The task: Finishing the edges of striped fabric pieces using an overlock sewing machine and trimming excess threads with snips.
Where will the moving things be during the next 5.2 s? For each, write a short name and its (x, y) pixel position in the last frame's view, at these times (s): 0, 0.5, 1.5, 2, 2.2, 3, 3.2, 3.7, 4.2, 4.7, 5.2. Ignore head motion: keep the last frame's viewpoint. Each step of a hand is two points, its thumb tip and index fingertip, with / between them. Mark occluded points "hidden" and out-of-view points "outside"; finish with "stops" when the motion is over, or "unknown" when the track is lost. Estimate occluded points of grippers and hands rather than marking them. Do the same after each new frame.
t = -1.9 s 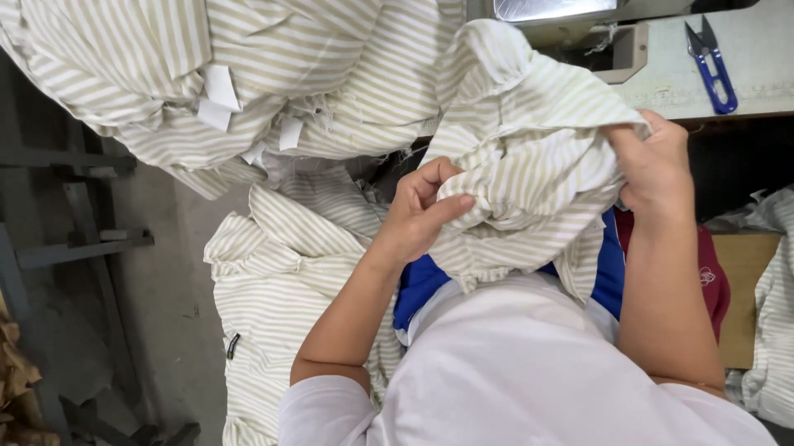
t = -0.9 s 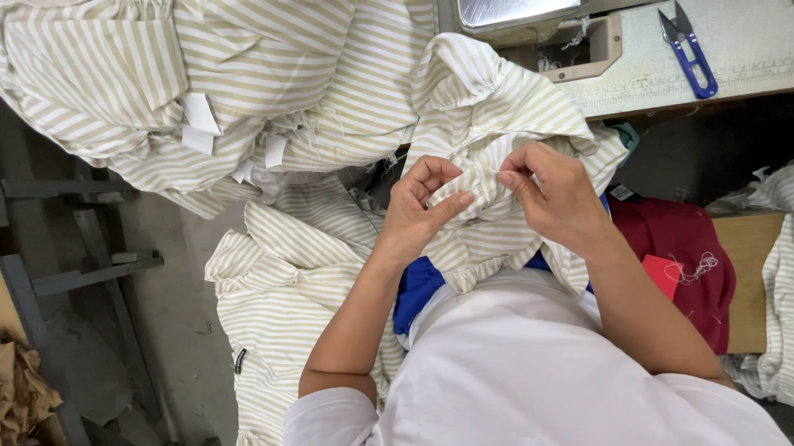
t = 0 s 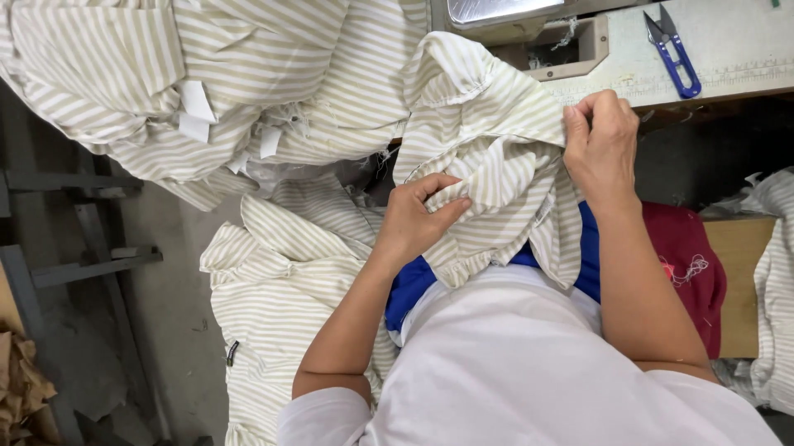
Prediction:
beige and white striped garment: (490, 155) (484, 157) (430, 190) (445, 199) (461, 191) (459, 181) (436, 185) (425, 183) (418, 184) stops
blue thread snips: (671, 52) (671, 52) (671, 52) (671, 52) (671, 52) (663, 49) (656, 53) (614, 151) (540, 183) (537, 175) (536, 175)
left hand: (468, 200)/(462, 184) (457, 205)/(455, 191) (379, 289)/(372, 289) (484, 192)/(461, 156) (524, 148)/(519, 149) (432, 127)/(440, 112) (478, 142)/(475, 117) (500, 143)/(485, 131) (499, 159)/(483, 131) (511, 162)/(498, 131) (508, 164)/(498, 131)
right hand: (565, 109)/(577, 120) (508, 169)/(498, 160) (538, 116)/(535, 120) (518, 149)/(521, 155) (542, 160)/(541, 157) (655, 68)/(677, 44) (651, 76)/(665, 76) (602, 160)/(609, 144) (527, 186)/(537, 171) (529, 177)/(537, 168) (531, 177)/(536, 172)

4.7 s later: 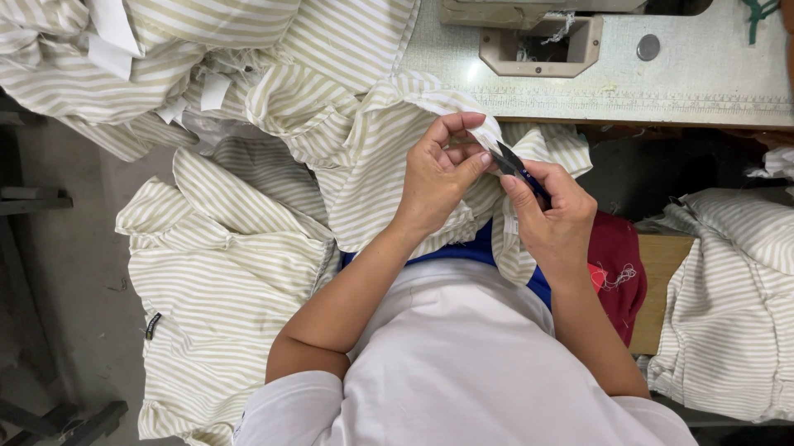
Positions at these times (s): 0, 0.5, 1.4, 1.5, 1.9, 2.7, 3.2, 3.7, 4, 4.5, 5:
blue thread snips: (519, 175) (517, 174) (508, 162) (515, 159) (523, 139) (534, 157) (504, 167) (519, 166) (514, 164) (520, 161) (526, 159)
left hand: (491, 155)/(482, 119) (487, 156)/(481, 119) (485, 161)/(487, 115) (484, 161)/(486, 115) (481, 161)/(485, 111) (480, 151)/(470, 107) (479, 159)/(478, 113) (478, 158)/(473, 113) (476, 155)/(469, 107) (478, 150)/(464, 101) (490, 158)/(484, 106)
right hand: (508, 174)/(516, 165) (509, 174)/(514, 169) (494, 160)/(506, 171) (499, 161)/(511, 170) (504, 155)/(501, 156) (504, 150)/(498, 149) (494, 156)/(494, 160) (491, 158)/(490, 162) (493, 152)/(492, 157) (521, 164)/(511, 135) (500, 152)/(504, 156)

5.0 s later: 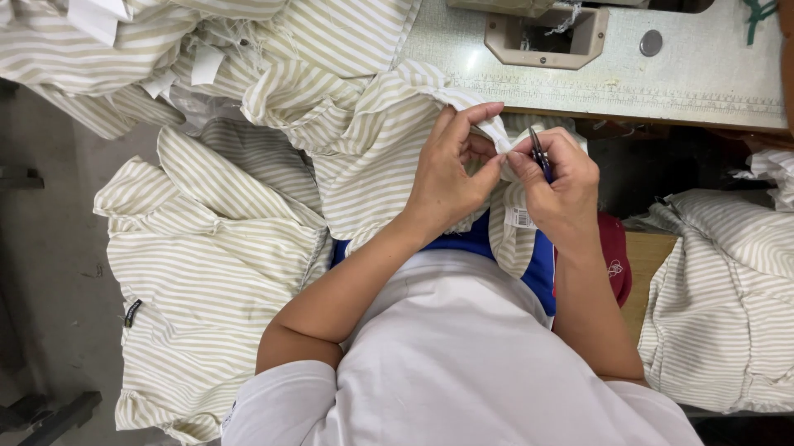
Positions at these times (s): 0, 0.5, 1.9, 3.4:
blue thread snips: (540, 156) (549, 177) (557, 165) (547, 188)
left hand: (499, 154)/(497, 100) (495, 146)/(484, 96) (500, 151)/(490, 102) (511, 165)/(507, 112)
right hand: (510, 148)/(514, 152) (542, 170)/(526, 157) (523, 159)/(528, 153) (533, 181)/(536, 165)

